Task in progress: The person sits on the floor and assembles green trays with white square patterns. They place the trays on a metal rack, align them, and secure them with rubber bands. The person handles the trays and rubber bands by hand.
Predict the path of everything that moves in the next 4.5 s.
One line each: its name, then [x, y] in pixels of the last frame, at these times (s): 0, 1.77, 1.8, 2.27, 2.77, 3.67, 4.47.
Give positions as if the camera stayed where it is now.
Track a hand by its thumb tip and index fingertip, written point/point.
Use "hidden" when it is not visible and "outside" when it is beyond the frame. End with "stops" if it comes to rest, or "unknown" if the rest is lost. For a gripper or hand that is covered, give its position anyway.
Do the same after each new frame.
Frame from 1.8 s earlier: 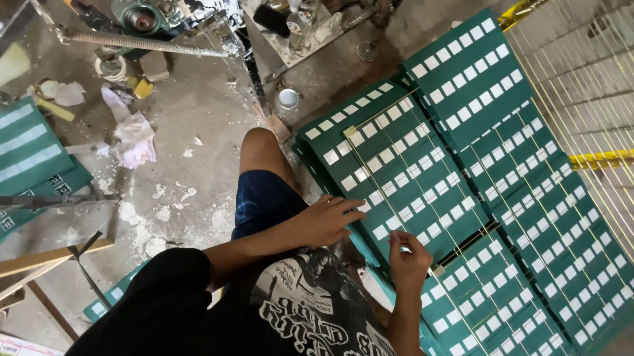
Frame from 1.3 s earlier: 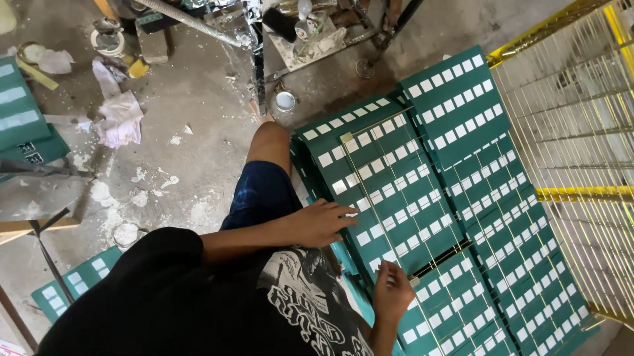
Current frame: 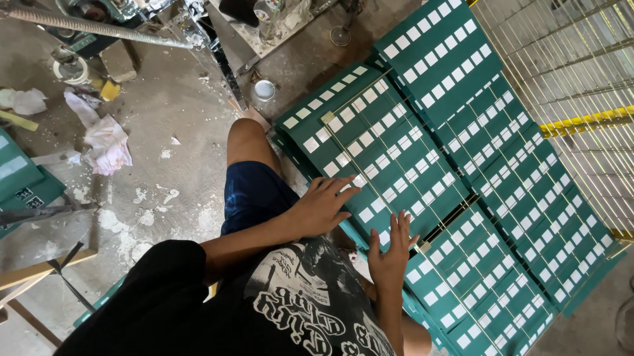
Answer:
green sheet with white squares: hidden [206, 9] [238, 32] [431, 177] [452, 159] [476, 137] [483, 128]
left hand: [346, 216]/[357, 190] [314, 58]/[324, 53] [329, 83]/[336, 80] [363, 224]/[380, 217] [313, 165]/[315, 143] [312, 176]/[317, 151] [315, 178]/[321, 153]
right hand: [372, 232]/[391, 214] [388, 184]/[391, 172] [394, 175]/[389, 164] [463, 242]/[471, 226] unknown

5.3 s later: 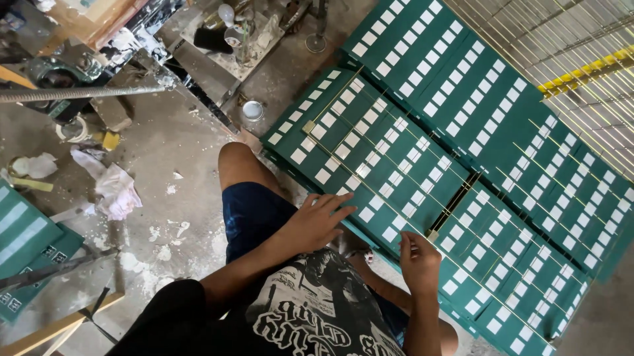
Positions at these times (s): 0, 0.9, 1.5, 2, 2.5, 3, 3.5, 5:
green sheet with white squares: hidden hidden hidden outside [428, 187] [551, 227] hidden [587, 174]
right hand: [402, 236]/[402, 233] [370, 225]/[371, 221] [368, 218]/[368, 215] [364, 201]/[365, 195] [445, 256]/[452, 252] [590, 278]/[609, 276] unknown

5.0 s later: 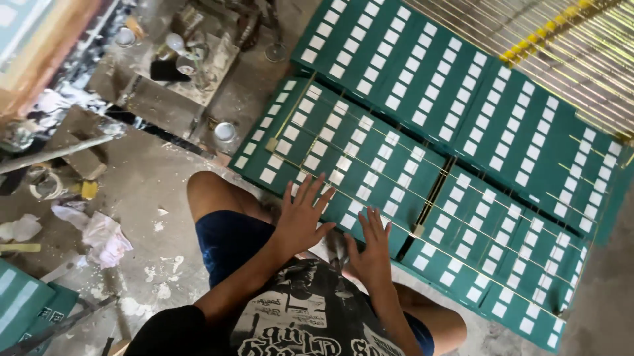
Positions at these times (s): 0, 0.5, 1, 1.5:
left hand: [333, 224]/[332, 188] [324, 230]/[323, 195] [275, 190]/[258, 159] unknown
right hand: [350, 236]/[361, 217] [349, 221]/[371, 197] [339, 220]/[355, 197] [327, 226]/[334, 201]

